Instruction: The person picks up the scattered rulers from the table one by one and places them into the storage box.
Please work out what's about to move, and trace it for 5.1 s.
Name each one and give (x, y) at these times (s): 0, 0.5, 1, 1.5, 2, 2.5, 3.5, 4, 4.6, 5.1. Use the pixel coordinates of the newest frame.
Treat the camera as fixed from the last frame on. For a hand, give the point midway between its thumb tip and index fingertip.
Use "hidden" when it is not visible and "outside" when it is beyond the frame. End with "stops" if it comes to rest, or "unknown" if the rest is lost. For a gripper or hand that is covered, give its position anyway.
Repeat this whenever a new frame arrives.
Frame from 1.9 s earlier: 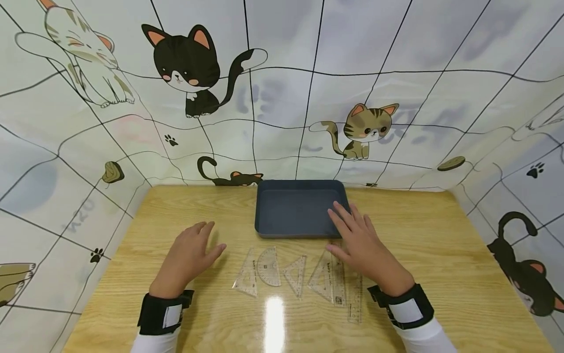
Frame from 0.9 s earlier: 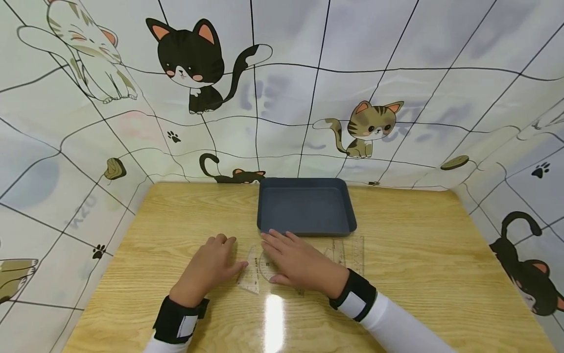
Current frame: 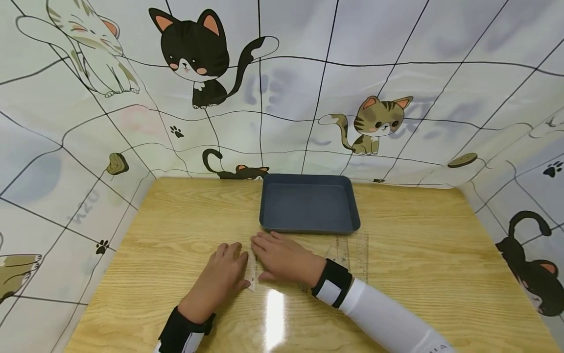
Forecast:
clear narrow triangular set square: (250, 270) (248, 267) (243, 262) (240, 261) stops
left hand: (251, 271) (248, 271) (242, 272) (239, 268) (234, 266) (233, 265) (233, 265) (232, 269) (234, 266) (234, 265)
right hand: (258, 262) (258, 266) (261, 260) (260, 257) (260, 255) (260, 255) (269, 249) (267, 251) (253, 257) (251, 259)

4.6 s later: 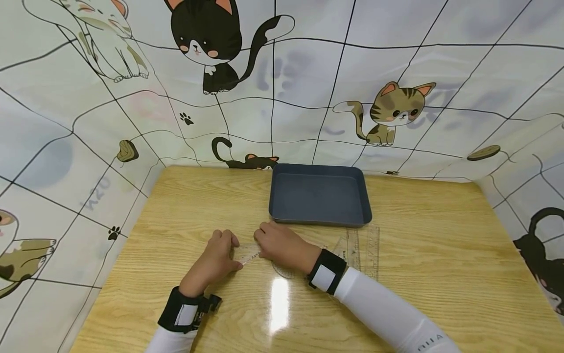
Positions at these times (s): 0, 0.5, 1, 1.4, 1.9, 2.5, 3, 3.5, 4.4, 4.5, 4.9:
clear narrow triangular set square: (245, 253) (246, 252) (247, 251) (251, 242) (262, 233) (287, 217) (301, 207) (306, 197) stops
left hand: (243, 257) (244, 255) (244, 250) (248, 239) (258, 232) (282, 219) (293, 208) (296, 201) (296, 204) stops
right hand: (262, 249) (260, 250) (262, 247) (268, 238) (277, 226) (297, 216) (314, 208) (350, 194) (368, 208) stops

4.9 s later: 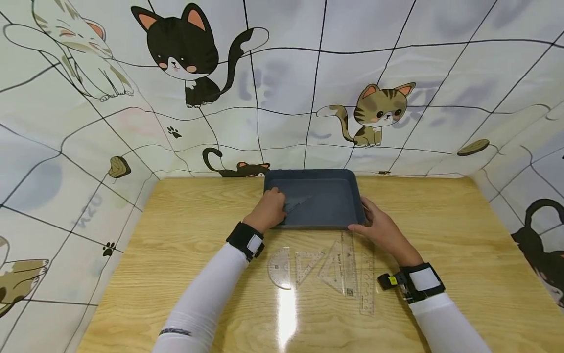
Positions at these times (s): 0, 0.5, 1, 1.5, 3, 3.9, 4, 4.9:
left hand: (288, 211) (289, 213) (289, 213) (289, 202) (274, 251) (280, 260) (280, 260) (283, 265)
right hand: (358, 210) (359, 212) (360, 212) (367, 203) (297, 258) (285, 267) stops

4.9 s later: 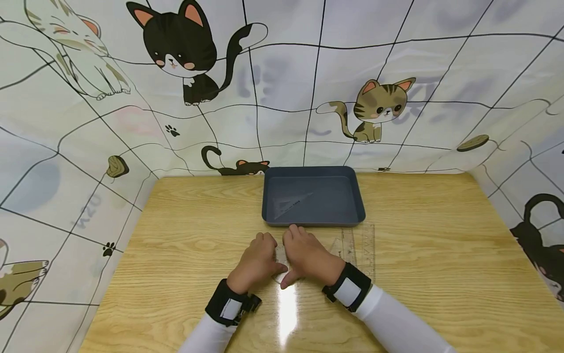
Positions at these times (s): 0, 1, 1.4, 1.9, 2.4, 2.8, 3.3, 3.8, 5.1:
left hand: (284, 263) (284, 260) (277, 262) (277, 264) (279, 260) (275, 262) (273, 263) (267, 262) (276, 257)
right hand: (289, 267) (285, 265) (286, 259) (286, 258) (286, 256) (288, 259) (286, 258) (287, 257) (283, 254)

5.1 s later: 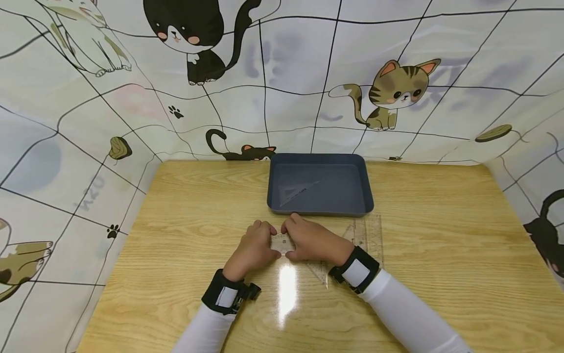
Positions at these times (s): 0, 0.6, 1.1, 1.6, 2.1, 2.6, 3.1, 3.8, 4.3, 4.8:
right hand: (288, 244) (288, 244) (290, 243) (296, 236) (301, 245) (300, 245) (296, 247) (298, 245) (299, 246) (293, 241)

